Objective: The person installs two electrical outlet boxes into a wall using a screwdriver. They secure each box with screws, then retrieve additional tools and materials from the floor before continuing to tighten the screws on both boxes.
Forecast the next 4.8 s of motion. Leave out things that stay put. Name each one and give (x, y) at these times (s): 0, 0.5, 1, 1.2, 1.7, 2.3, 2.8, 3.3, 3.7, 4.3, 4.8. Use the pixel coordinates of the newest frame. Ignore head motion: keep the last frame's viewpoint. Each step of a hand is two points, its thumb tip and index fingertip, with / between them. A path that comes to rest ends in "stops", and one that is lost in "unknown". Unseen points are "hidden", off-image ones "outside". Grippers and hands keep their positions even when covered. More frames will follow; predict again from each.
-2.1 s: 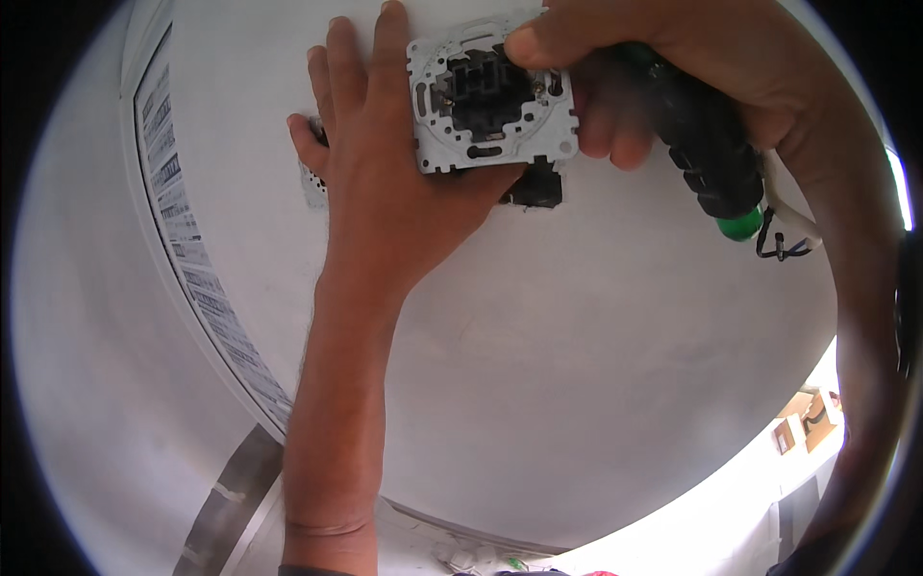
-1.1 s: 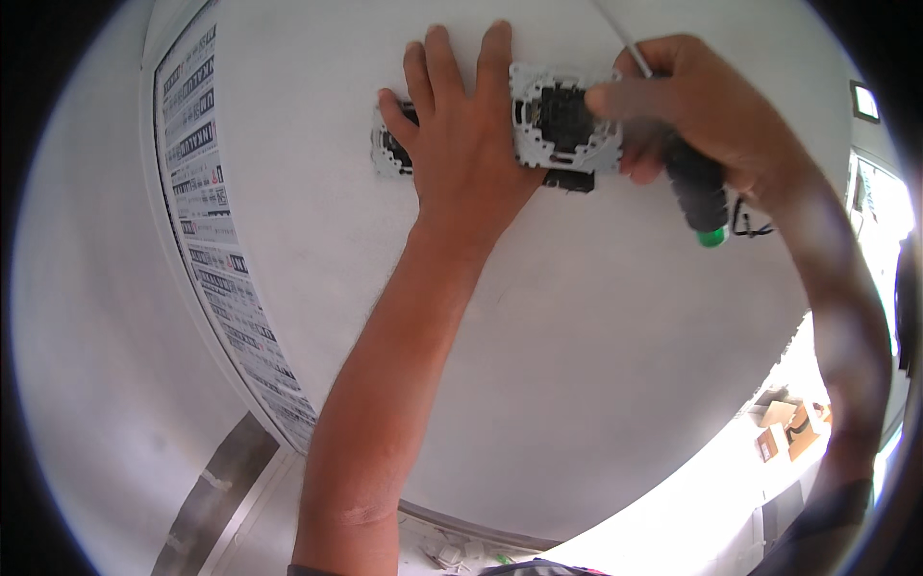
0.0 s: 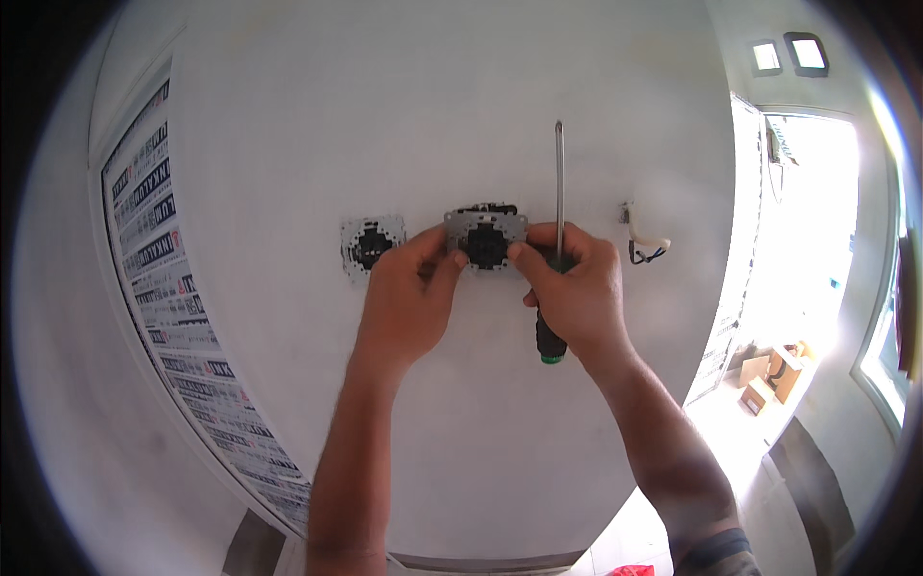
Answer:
black switch module with metal frame: (486, 243) (482, 246) (483, 257) (477, 252) (486, 251) (476, 247) (500, 238) (496, 244) (506, 246) (505, 240) (505, 238)
green and black screwdriver: (558, 262) (547, 279) (543, 286) (540, 281) (552, 277) (537, 285) (523, 497) (543, 574) (603, 532) (555, 362) (549, 357)
left hand: (461, 252)/(462, 247) (458, 260)/(457, 245) (451, 270)/(449, 248) (456, 271)/(447, 258) (461, 264)/(458, 243) (447, 264)/(447, 240) (461, 257)/(496, 182) (493, 217)/(518, 213) (515, 211)/(516, 214) (533, 205)/(508, 202) (532, 203)/(516, 197)
right hand: (513, 248)/(524, 246) (511, 258)/(514, 249) (512, 271)/(516, 254) (507, 263)/(507, 253) (517, 261)/(521, 242) (508, 261)/(514, 239) (502, 479)/(492, 459) (531, 575)/(538, 549) (577, 560)/(632, 503) (558, 418)/(565, 379) (556, 411)/(554, 386)

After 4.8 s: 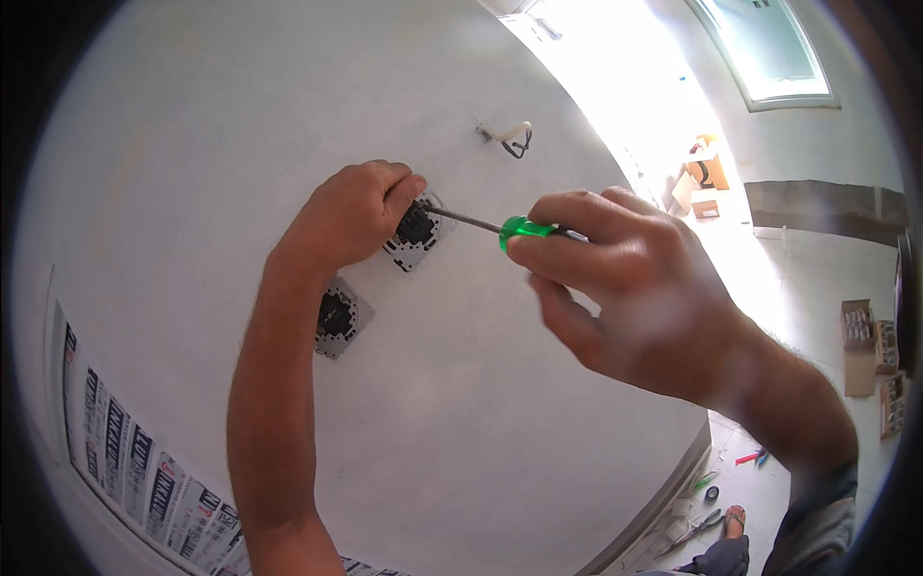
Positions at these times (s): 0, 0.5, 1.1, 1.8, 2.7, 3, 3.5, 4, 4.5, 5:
black switch module with metal frame: (417, 228) (413, 228) (416, 225) (414, 227) (414, 233) (406, 241) (397, 261) (400, 256) (408, 257) (410, 249)
green and black screwdriver: (521, 235) (506, 206) (481, 207) (447, 208) (501, 194) (449, 216) (452, 223) (448, 226) (453, 220) (441, 194)
left hand: (414, 183)/(400, 195) (417, 180)/(399, 203) (413, 176)/(397, 201) (412, 178)/(395, 204) (410, 197)/(405, 205) (393, 223)/(388, 210) (382, 288)/(372, 278) (387, 281)/(375, 271) (389, 275)/(380, 284) (393, 267)/(398, 291)
right hand: (566, 268)/(545, 249) (566, 235)/(570, 229) (504, 230)/(501, 219) (520, 226)/(506, 207) (464, 203)/(470, 213) (423, 225)/(435, 237) (427, 236)/(424, 225) (423, 231)/(425, 229) (432, 235)/(440, 239) (429, 217)/(441, 222)

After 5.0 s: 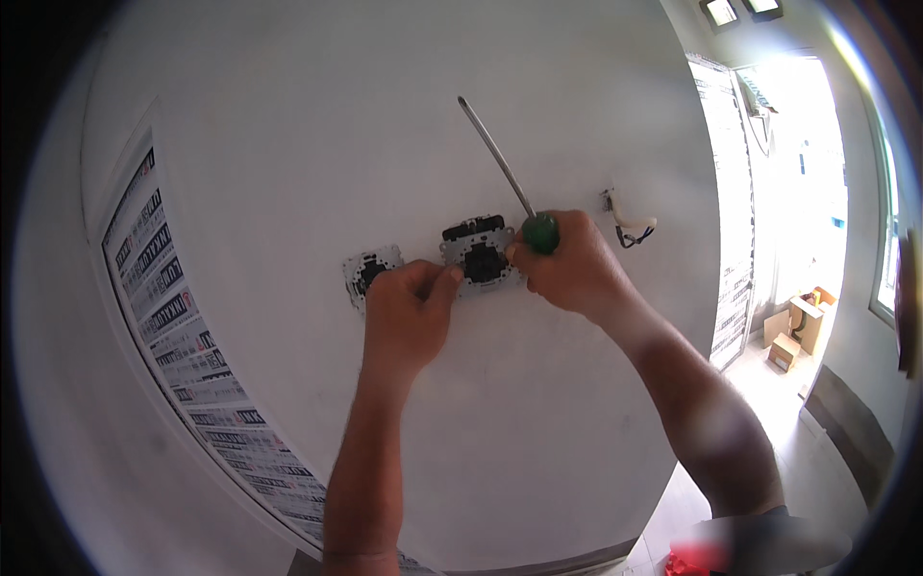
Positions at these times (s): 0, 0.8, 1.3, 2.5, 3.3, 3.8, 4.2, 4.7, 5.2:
black switch module with metal frame: (480, 262) (481, 255) (480, 253) (486, 248) stops
green and black screwdriver: (538, 229) (518, 207) (518, 213) (528, 208) (544, 209) (541, 212) (535, 216) (613, 470) (661, 419)
left hand: (455, 270)/(449, 290) (468, 282)/(450, 227) (475, 295)/(448, 226) (479, 288)/(459, 221) (480, 284)/(459, 224) (473, 283)/(463, 226) stops
right hand: (514, 245)/(523, 253) (514, 234)/(530, 243) (507, 238)/(523, 239) (515, 232)/(524, 228) (518, 233)/(533, 231) (516, 233)/(532, 227) (515, 239)/(529, 232) (587, 488)/(607, 479) (675, 454)/(678, 412)

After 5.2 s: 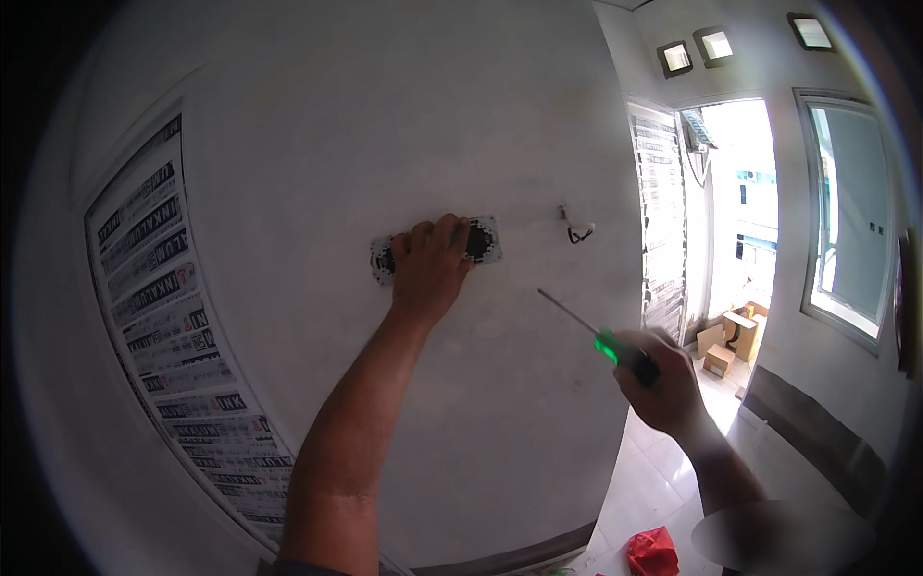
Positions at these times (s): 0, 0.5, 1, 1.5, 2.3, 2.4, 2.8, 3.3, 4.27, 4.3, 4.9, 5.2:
green and black screwdriver: (609, 344) (544, 270) (524, 266) (505, 256) (514, 240) (519, 237) (507, 251) (510, 261) (497, 274) (495, 272) (487, 240) (482, 248)
right hand: (623, 370)/(619, 337) (564, 293)/(549, 271) (543, 289)/(539, 274) (518, 265)/(512, 247) (528, 250)/(531, 227) (539, 247)/(535, 221) (520, 266)/(515, 243) (524, 280)/(529, 261) (514, 290)/(516, 270) (510, 290)/(510, 269) (504, 265)/(505, 249) (486, 279)/(492, 257)

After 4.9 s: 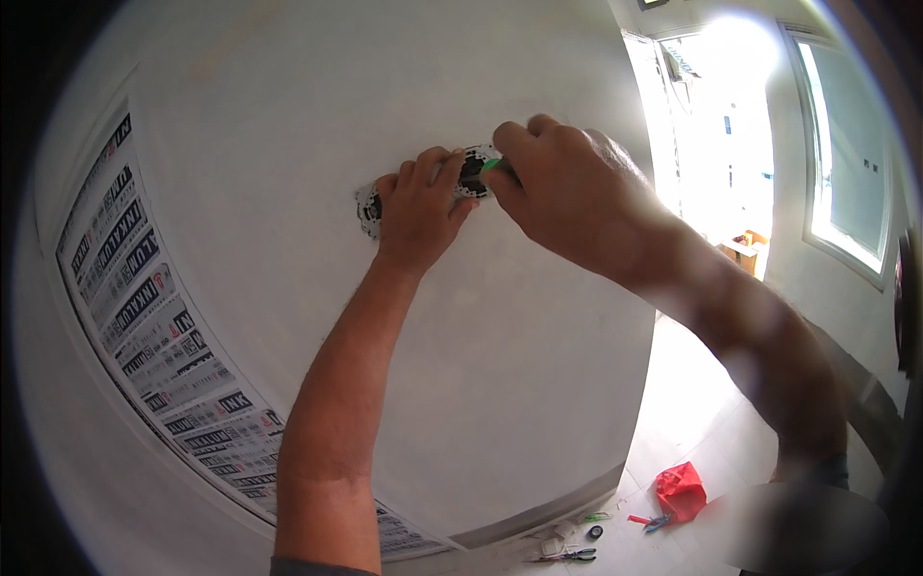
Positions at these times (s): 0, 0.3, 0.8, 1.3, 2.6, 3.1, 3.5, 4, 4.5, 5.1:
green and black screwdriver: (492, 167) (489, 176) (494, 181) (501, 179) (502, 174) (499, 185) (496, 177) (574, 226) (692, 431) (530, 207)
right hand: (516, 193)/(515, 175) (499, 211)/(502, 186) (524, 197)/(522, 172) (527, 184)/(535, 174) (515, 160)/(514, 141) (523, 189)/(507, 168) (516, 186)/(505, 163) (597, 248)/(585, 217) (698, 450)/(703, 437) (549, 231)/(540, 205)

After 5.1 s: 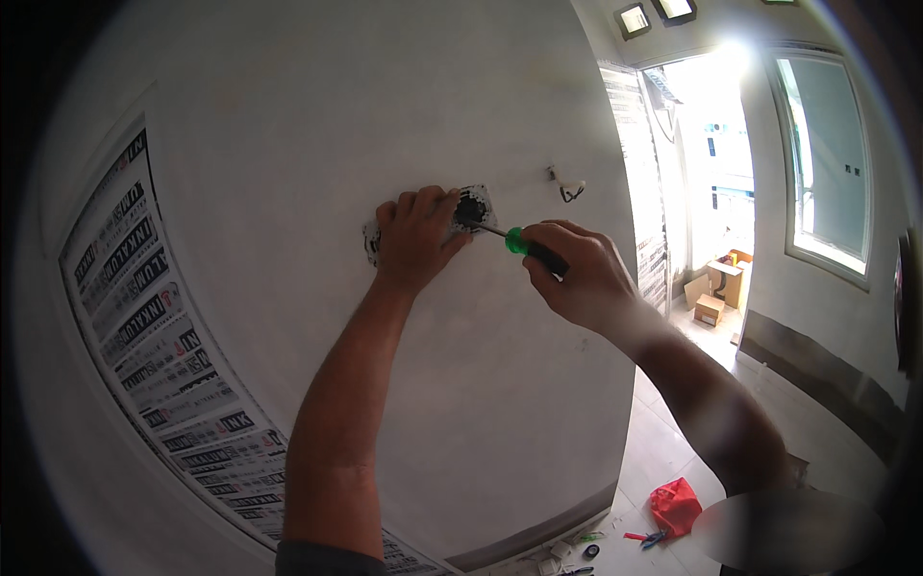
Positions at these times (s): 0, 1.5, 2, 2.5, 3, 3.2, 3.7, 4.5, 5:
green and black screwdriver: (516, 240) (491, 232) (495, 219) (486, 220) (484, 214) (486, 224) (513, 227) (545, 228) (540, 230)
right hand: (533, 261)/(525, 239) (521, 259)/(503, 243) (519, 224)/(523, 220) (519, 234)/(513, 220) (507, 218)/(498, 195) (503, 230)/(493, 210) (528, 238)/(533, 221) (555, 238)/(557, 223) (547, 240)/(553, 235)

